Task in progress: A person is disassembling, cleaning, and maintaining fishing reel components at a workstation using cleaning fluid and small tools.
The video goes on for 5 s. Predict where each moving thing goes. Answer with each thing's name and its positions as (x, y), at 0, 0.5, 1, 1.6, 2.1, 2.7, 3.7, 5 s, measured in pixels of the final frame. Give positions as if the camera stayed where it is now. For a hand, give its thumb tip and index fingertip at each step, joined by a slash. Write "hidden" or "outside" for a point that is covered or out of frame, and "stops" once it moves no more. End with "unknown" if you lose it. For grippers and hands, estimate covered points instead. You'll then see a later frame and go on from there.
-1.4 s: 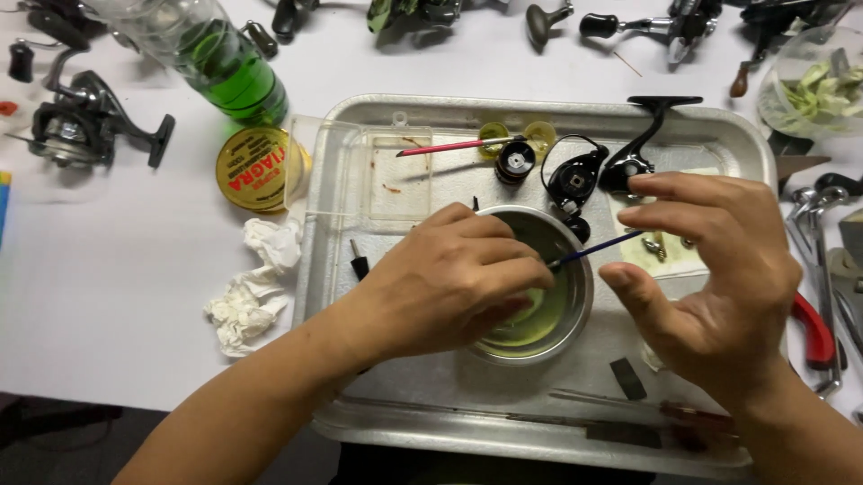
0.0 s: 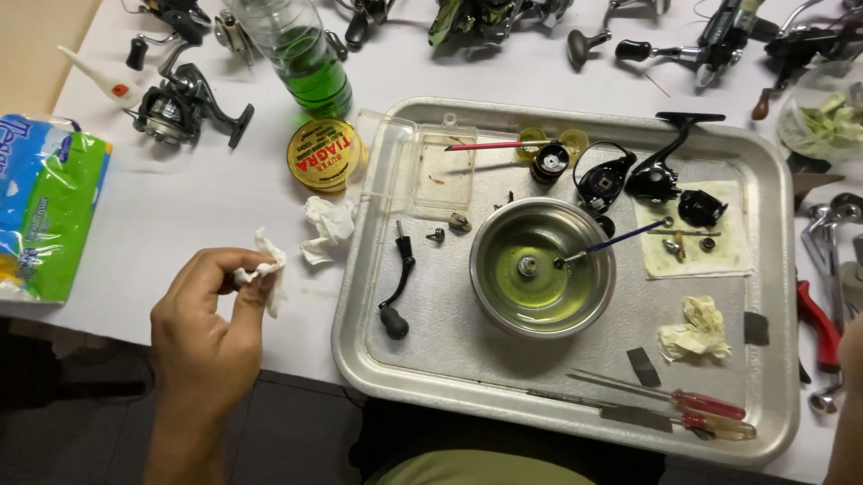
crumpled stained white tissue: (266, 269) (631, 318) (613, 350) (598, 344) (664, 341) (632, 368) (517, 330) (311, 304)
left hand: (260, 272)/(266, 267) (556, 324)/(585, 315) (600, 334)/(643, 307) (603, 364)/(641, 317) (608, 387)/(666, 349) (595, 435)/(657, 417) (559, 352)/(632, 307) (308, 317)/(306, 291)

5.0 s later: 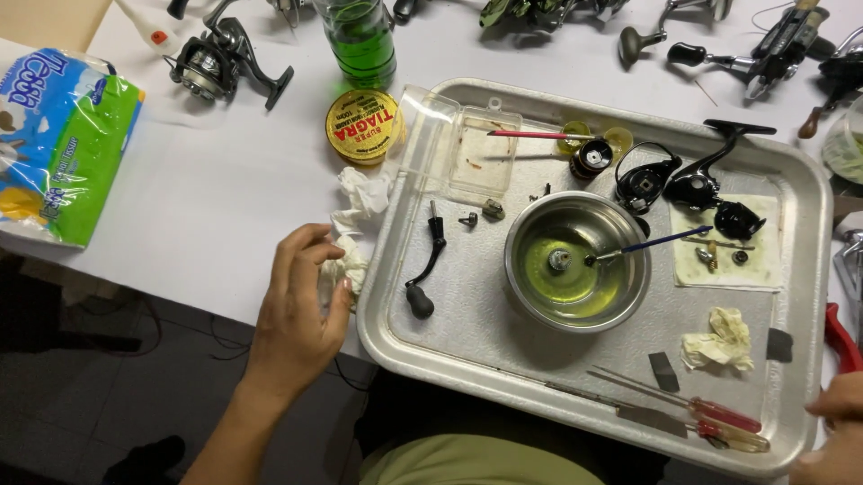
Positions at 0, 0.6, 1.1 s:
left hand: (341, 283)/(342, 256) (253, 279)/(270, 253) (205, 312)/(249, 289)

